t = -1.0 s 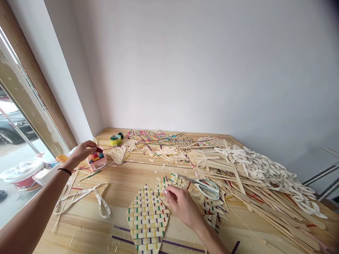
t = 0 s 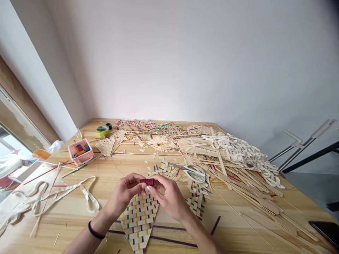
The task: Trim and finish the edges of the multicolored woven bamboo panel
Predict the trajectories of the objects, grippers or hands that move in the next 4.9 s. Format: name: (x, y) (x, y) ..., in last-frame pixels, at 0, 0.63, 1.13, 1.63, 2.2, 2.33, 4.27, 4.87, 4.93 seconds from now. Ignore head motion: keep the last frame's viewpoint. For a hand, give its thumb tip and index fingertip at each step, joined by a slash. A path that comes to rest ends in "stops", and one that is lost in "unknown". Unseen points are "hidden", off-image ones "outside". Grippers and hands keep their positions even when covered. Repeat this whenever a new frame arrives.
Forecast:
maroon thread spool: (147, 182) (155, 177) (163, 174) (164, 173) (155, 178) (153, 180) (153, 184) (154, 182) (154, 182)
bright red thread spool: (79, 147) (79, 148) (79, 149) (103, 153) (125, 172) (128, 177) (142, 186) (144, 183) (144, 182)
teal thread spool: (86, 148) (86, 148) (86, 148) (86, 148) (86, 148) (86, 148) hidden (80, 139) (83, 141)
left hand: (147, 183)/(147, 183) (90, 147)/(89, 147) (84, 150)/(80, 153) (104, 155)/(102, 150) (125, 174)/(129, 172) (132, 182)/(133, 180) unknown
right hand: (148, 186)/(146, 184) (154, 179)/(152, 177) (160, 177)/(158, 175) (162, 174)/(162, 176) (154, 178)/(151, 172) (151, 181)/(148, 172) (143, 188)/(143, 185) (146, 185)/(146, 183) (146, 185)/(146, 183)

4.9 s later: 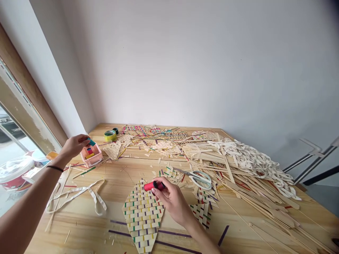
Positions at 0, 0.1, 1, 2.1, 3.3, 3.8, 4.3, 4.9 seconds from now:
maroon thread spool: (160, 186) (160, 185) (160, 184) (156, 189) (156, 189) (151, 189) (146, 199) (86, 145)
bright red thread spool: (150, 186) (151, 185) (151, 185) (147, 191) (87, 149) stops
teal thread spool: (91, 143) (93, 145) (96, 150) stops
pink thread spool: (90, 152) (90, 152) (90, 151) (135, 179) hidden (92, 154) stops
left hand: (92, 140)/(91, 139) (93, 142)/(92, 141) (96, 149)/(94, 146) (136, 181)/(140, 179) (92, 146)/(90, 144) (92, 147)/(91, 144) (149, 207)/(154, 197) (89, 144)/(88, 145)
right hand: (152, 188)/(151, 186) (152, 188)/(152, 186) (153, 187)/(152, 186) (148, 193)/(148, 191) (149, 193)/(149, 189) (150, 192)/(148, 190) (143, 202)/(144, 200) (147, 201)/(143, 203)

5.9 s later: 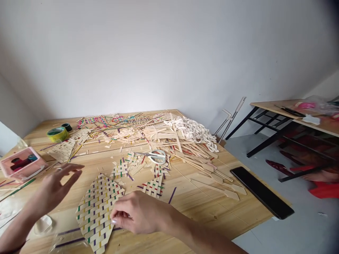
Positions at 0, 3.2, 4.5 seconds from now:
small woven bamboo offcut: (152, 187) (152, 187) (157, 181)
left hand: (81, 173)/(84, 169) (106, 190)/(112, 178) (113, 210)/(116, 178)
right hand: (113, 225)/(114, 224) (133, 200)/(131, 208) (154, 182)/(153, 177)

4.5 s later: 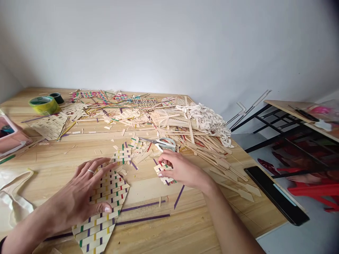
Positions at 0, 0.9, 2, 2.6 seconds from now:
small woven bamboo offcut: (165, 173) (154, 172) (151, 182) (151, 182)
left hand: (110, 202)/(115, 166) (103, 181)/(109, 163) stops
right hand: (160, 173)/(160, 168) (149, 164)/(151, 160) (147, 174)/(138, 154) (144, 174)/(137, 159)

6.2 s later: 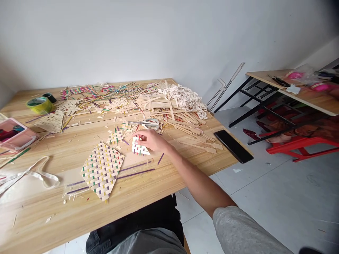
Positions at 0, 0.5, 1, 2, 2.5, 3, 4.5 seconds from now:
large multicolored woven bamboo panel: (103, 169) (103, 169) (103, 169) (107, 163) (105, 163) (104, 163) (111, 165)
right hand: (137, 142)/(131, 138) (140, 141)/(134, 133) (145, 115)/(144, 117) (122, 172)/(115, 157) (118, 170)/(115, 151) (119, 166)/(116, 148) (120, 148)/(121, 151)

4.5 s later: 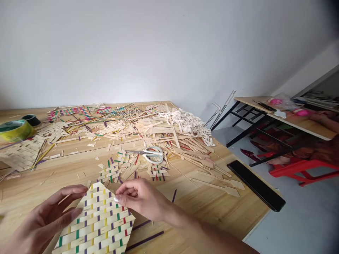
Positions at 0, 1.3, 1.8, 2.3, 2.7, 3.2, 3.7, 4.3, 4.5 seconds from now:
large multicolored woven bamboo panel: (97, 224) (102, 227) (103, 227) (104, 228) (103, 234) (102, 240) (100, 241) stops
right hand: (112, 201)/(113, 203) (116, 201)/(118, 202) (117, 199)/(118, 202) (117, 198)/(119, 200) (118, 197)/(120, 201) (118, 194)/(121, 201) stops

